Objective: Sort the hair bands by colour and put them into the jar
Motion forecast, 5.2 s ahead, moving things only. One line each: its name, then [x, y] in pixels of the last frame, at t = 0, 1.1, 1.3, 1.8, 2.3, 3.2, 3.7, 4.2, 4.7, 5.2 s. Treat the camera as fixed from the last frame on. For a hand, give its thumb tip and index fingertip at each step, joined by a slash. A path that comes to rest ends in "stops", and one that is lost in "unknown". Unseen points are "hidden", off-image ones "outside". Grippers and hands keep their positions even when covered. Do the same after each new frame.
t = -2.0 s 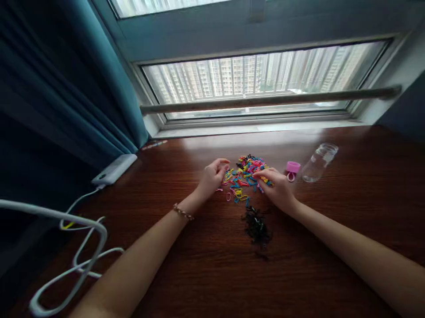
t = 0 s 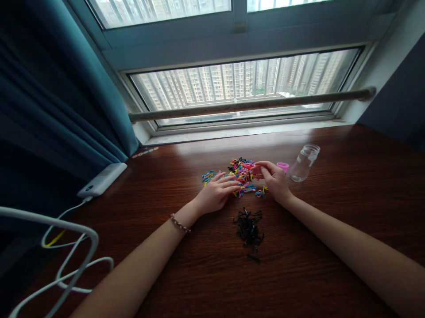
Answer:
pile of colourful hair bands: [243, 175] [240, 172] [239, 178] [236, 180] [240, 178] [238, 178] [234, 180] [237, 179] stops
left hand: [229, 194]/[243, 190] [234, 193]/[242, 185] [229, 185]/[232, 185] [209, 168]/[214, 179] [233, 194]/[239, 177] [220, 186]/[225, 191] [216, 181]/[227, 173] [216, 182]/[222, 184] [222, 190]/[233, 192] [232, 193]/[244, 185]
right hand: [260, 167]/[255, 165] [242, 193]/[237, 191] [252, 175]/[245, 172] [257, 179]/[248, 182] [256, 177]/[249, 179] [260, 178]/[253, 182] [254, 185]/[240, 183] [260, 175]/[251, 176] [257, 175]/[250, 173] [256, 177]/[251, 177]

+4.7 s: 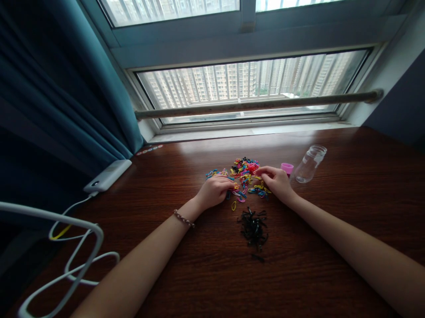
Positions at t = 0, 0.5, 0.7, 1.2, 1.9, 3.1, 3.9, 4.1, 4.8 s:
left hand: [227, 189]/[238, 191] [236, 192]/[249, 184] [235, 187]/[243, 183] [234, 186]/[238, 184] [235, 184]/[235, 183] [239, 191]/[240, 172] [233, 194]/[247, 192] [229, 195]/[240, 199] [217, 177]/[227, 174]
right hand: [262, 175]/[255, 173] [261, 177]/[255, 177] [259, 190]/[253, 188] [253, 183]/[253, 179] [254, 179]/[251, 177] [252, 178]/[256, 188] [264, 164]/[258, 168] [265, 164]/[260, 168] [249, 188]/[245, 192]

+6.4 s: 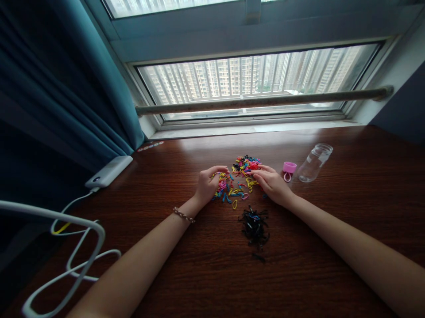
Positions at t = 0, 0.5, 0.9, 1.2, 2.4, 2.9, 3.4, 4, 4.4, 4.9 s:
left hand: [218, 175]/[229, 173] [236, 187]/[248, 177] [235, 185]/[243, 182] [233, 180]/[238, 175] [230, 176]/[235, 180] [236, 179]/[240, 171] [237, 186]/[242, 192] [237, 176]/[242, 171] [248, 195]/[254, 192] [233, 176]/[239, 165]
right hand: [255, 175]/[249, 176] [259, 171]/[252, 178] [263, 167]/[255, 169] [265, 166]/[255, 173] [263, 169]/[261, 171] [261, 176]/[258, 174] [253, 184]/[252, 183] [250, 187]/[244, 188] [269, 166]/[261, 178] [259, 173]/[255, 170]

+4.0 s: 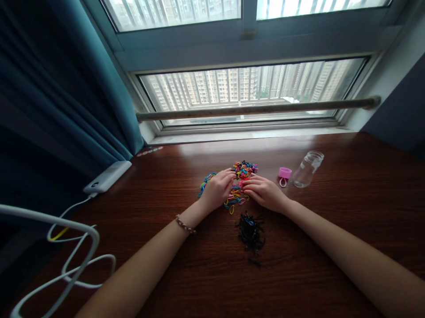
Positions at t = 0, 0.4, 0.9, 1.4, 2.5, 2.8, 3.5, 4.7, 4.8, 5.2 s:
pile of colourful hair bands: [238, 186] [237, 181] [239, 188] [237, 190] [233, 190] [236, 190] [229, 190] [232, 192] stops
black hair band: hidden hidden hidden hidden hidden hidden [224, 170] [239, 185] [240, 187] [254, 221]
left hand: [233, 182]/[239, 177] [244, 200]/[251, 198] [230, 182]/[236, 170] [232, 184]/[236, 174] [224, 176]/[229, 169] [230, 182]/[233, 174] [221, 172]/[225, 168] [238, 186]/[237, 184] [239, 188]/[238, 186] [256, 220]/[256, 220]
right hand: [246, 193]/[241, 193] [264, 172]/[257, 184] [255, 178]/[251, 176] [259, 184]/[251, 187] [255, 187]/[250, 189] [255, 182]/[253, 182] [250, 187]/[248, 188] [259, 214]/[254, 213] [254, 206]/[249, 209] [262, 170]/[262, 180]

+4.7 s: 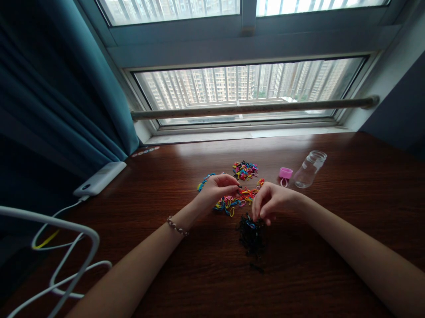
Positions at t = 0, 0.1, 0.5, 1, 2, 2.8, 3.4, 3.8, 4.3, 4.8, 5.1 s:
pile of colourful hair bands: [233, 193] [233, 193] [233, 193] [227, 184] [226, 179] [231, 178] [233, 177] [233, 180] stops
black hair band: [240, 186] [241, 188] [257, 224] hidden hidden hidden hidden hidden hidden hidden hidden
black hair band: hidden hidden hidden hidden hidden hidden hidden [235, 181] [248, 202] hidden hidden
left hand: [239, 188]/[238, 186] [240, 190]/[239, 187] [258, 223]/[258, 224] [245, 199]/[256, 190] [226, 187]/[227, 181] [230, 191]/[245, 183] [232, 187]/[239, 183] [234, 182]/[231, 182] [247, 202]/[247, 201] [242, 192]/[243, 196] [233, 190]/[239, 188]
right hand: [262, 217]/[256, 216] [257, 209]/[251, 212] [263, 170]/[263, 180] [249, 184]/[246, 191] [239, 181]/[232, 173] [263, 180]/[260, 183] [255, 190]/[248, 186] [261, 184]/[260, 179] [265, 177]/[262, 180] [261, 193]/[258, 195] [260, 186]/[258, 183]

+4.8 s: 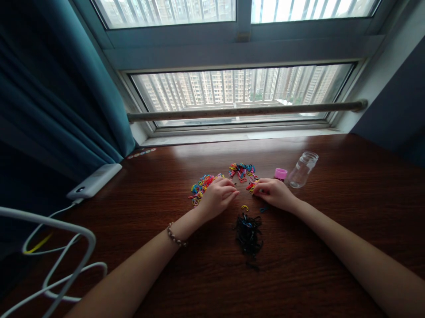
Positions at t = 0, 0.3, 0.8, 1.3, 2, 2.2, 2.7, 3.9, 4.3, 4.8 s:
black hair band: [234, 184] [234, 184] [231, 183] [252, 222] hidden hidden hidden hidden hidden hidden
black hair band: hidden hidden hidden hidden [256, 180] [251, 183] [254, 180] [244, 224] hidden hidden
left hand: [238, 193]/[239, 196] [230, 191]/[236, 189] [230, 186]/[234, 183] [251, 221]/[251, 220] [235, 192]/[234, 192] [236, 193]/[242, 186] [230, 193]/[239, 185] [223, 182]/[225, 181] [252, 226]/[256, 227] [241, 203]/[249, 199]
right hand: [256, 193]/[254, 196] [256, 186]/[253, 183] [245, 222]/[241, 221] [259, 183]/[253, 181] [261, 180]/[255, 179] [255, 189]/[248, 188] [259, 182]/[255, 178] [246, 225]/[244, 224] [261, 182]/[255, 182] [262, 180]/[261, 180]

